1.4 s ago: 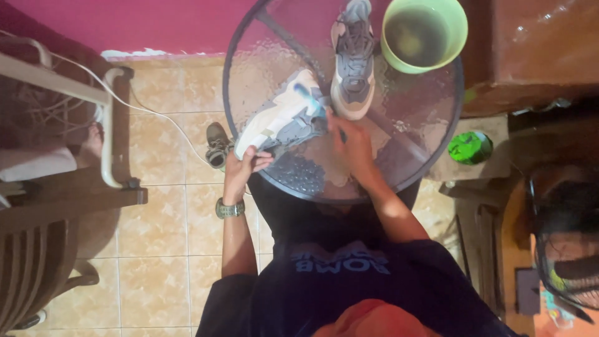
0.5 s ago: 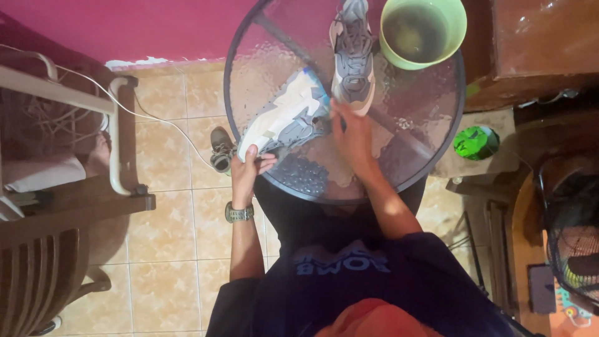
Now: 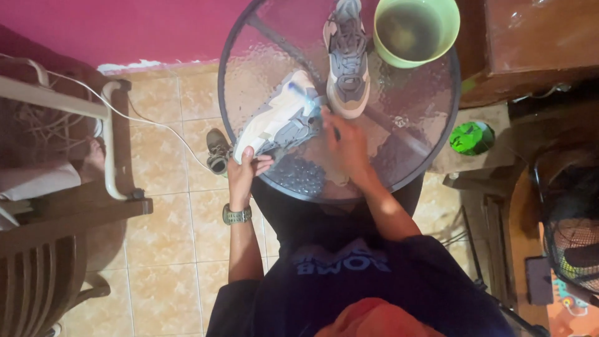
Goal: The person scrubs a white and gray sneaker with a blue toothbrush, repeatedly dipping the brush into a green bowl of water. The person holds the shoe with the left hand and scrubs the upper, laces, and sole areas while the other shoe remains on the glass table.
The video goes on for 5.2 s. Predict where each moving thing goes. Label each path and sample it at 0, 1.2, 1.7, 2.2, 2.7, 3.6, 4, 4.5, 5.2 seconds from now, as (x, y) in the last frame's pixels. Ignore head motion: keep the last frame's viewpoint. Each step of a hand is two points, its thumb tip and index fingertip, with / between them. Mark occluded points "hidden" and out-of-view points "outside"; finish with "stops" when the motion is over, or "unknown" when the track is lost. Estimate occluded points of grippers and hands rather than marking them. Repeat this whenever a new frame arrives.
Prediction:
blue toothbrush: (316, 109) (320, 102) (328, 101) (322, 102) (321, 103) (301, 121) (314, 110) stops
right hand: (325, 125)/(321, 118) (327, 118)/(323, 105) (333, 116)/(330, 107) (326, 120)/(323, 110) (325, 122)/(323, 114) (311, 138)/(308, 127) (325, 124)/(321, 114) (318, 131)/(312, 122) (320, 130)/(316, 124)

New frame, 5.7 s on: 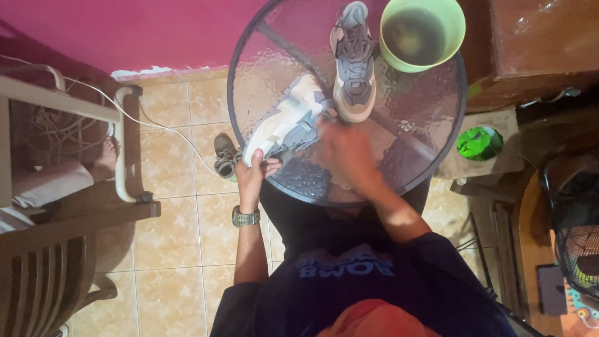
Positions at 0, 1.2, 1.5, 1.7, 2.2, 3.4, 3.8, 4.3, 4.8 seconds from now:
blue toothbrush: (314, 118) (292, 143) (284, 150) (298, 127) (299, 135) (296, 141) (327, 111) (304, 138) (305, 143)
left hand: (257, 148)/(262, 153) (256, 148)/(262, 153) (256, 147)/(261, 152) (258, 148)/(261, 153) (257, 148)/(261, 153) (230, 158)/(259, 147) (248, 146)/(261, 152) stops
right hand: (320, 138)/(319, 137) (304, 157)/(301, 153) (296, 160)/(294, 158) (307, 141)/(301, 132) (308, 151)/(302, 142) (304, 155)/(299, 147) (334, 130)/(331, 123) (311, 152)/(307, 147) (311, 159)/(308, 154)

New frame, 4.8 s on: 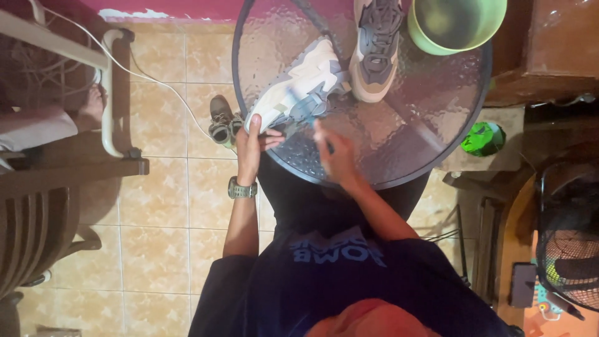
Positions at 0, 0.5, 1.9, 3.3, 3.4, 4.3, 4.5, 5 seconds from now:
blue toothbrush: (312, 118) (341, 100) (344, 93) (336, 109) (322, 131) (326, 124) (328, 112) (303, 127)
left hand: (253, 114)/(265, 122) (253, 116)/(265, 123) (283, 127)/(254, 114) (293, 134)/(273, 136) (295, 135)/(273, 137) (295, 131)/(277, 134) (287, 131)/(277, 135) (268, 134)/(279, 136)
right hand: (316, 136)/(314, 130) (340, 118)/(339, 108) (346, 115)/(345, 106) (347, 129)/(342, 121) (333, 147)/(329, 140) (334, 138)/(330, 129) (336, 130)/(333, 121) (316, 143)/(314, 137)

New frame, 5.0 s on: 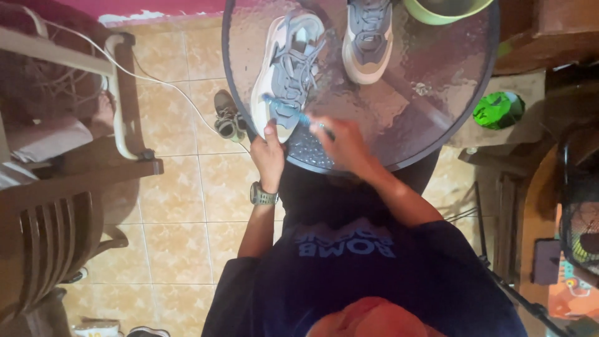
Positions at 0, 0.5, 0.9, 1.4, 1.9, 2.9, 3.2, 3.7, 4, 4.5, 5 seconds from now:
white and gray sneaker: (287, 77) (283, 74) (283, 74) (284, 72) (284, 74) (287, 75) (291, 75) (305, 76) stops
blue toothbrush: (299, 115) (304, 136) (311, 133) (309, 125) (316, 111) (320, 124) (336, 105) (337, 101) (352, 86) (349, 86) (358, 70)
left hand: (266, 125)/(278, 126) (261, 124)/(280, 131) (262, 118)/(279, 126) (264, 120)/(282, 129) (269, 120)/(282, 137) (277, 122)/(284, 141) (282, 123)/(286, 140) (301, 127)/(286, 136) (306, 129)/(286, 136) (308, 129)/(286, 135) (302, 129)/(282, 133)
right hand: (314, 130)/(311, 124) (318, 144)/(313, 140) (321, 142)/(317, 139) (322, 132)/(318, 126) (329, 121)/(325, 113) (332, 129)/(326, 123) (348, 116)/(343, 106) (357, 121)/(349, 109) (368, 108)/(359, 93) (359, 105)/(362, 103) (380, 75)/(370, 68)

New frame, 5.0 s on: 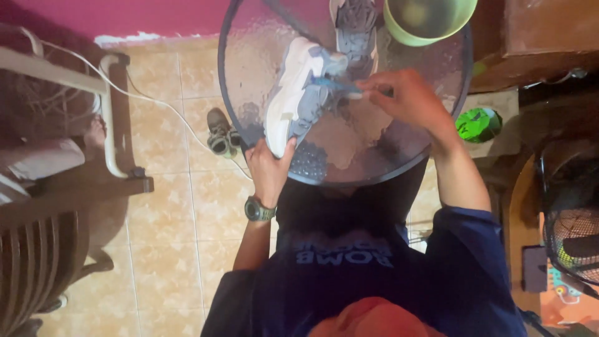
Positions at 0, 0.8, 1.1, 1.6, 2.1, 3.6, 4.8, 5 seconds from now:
white and gray sneaker: (299, 94) (297, 102) (296, 101) (296, 97) (291, 97) (270, 72) stops
blue toothbrush: (348, 88) (346, 95) (368, 89) (376, 76) (371, 95) (318, 91) (333, 66) (321, 83)
left hand: (295, 142)/(275, 147) (279, 141)/(263, 134) (278, 139)/(263, 128) (278, 135)/(263, 126) (267, 128)/(255, 122) (286, 72)/(265, 44) (289, 83)/(268, 43) (290, 85)/(269, 44)
right hand: (368, 93)/(359, 87) (357, 99)/(352, 93) (377, 93)/(373, 90) (386, 91)/(386, 86) (380, 108)/(378, 104) (330, 115)/(326, 99) (352, 85)/(347, 73) (342, 100)/(342, 91)

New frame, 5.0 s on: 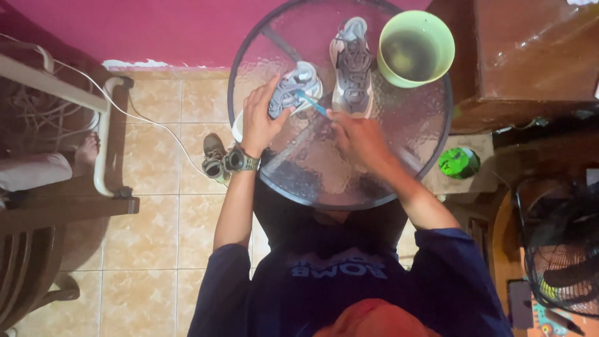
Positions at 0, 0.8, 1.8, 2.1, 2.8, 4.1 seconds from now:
white and gray sneaker: (278, 100) (277, 106) (275, 110) (275, 109) (274, 110) (281, 113)
blue toothbrush: (323, 110) (341, 98) (343, 95) (338, 105) (351, 106) (350, 133)
left hand: (294, 111)/(278, 75) (308, 101)/(306, 93) (321, 106)/(312, 102) (320, 107)/(310, 102) (314, 123)/(310, 116) (295, 145)/(295, 137)
right hand: (341, 126)/(341, 119) (352, 113)/(349, 103) (361, 109)/(357, 104) (354, 118)/(348, 113) (361, 116)/(357, 112) (362, 139)/(357, 133)

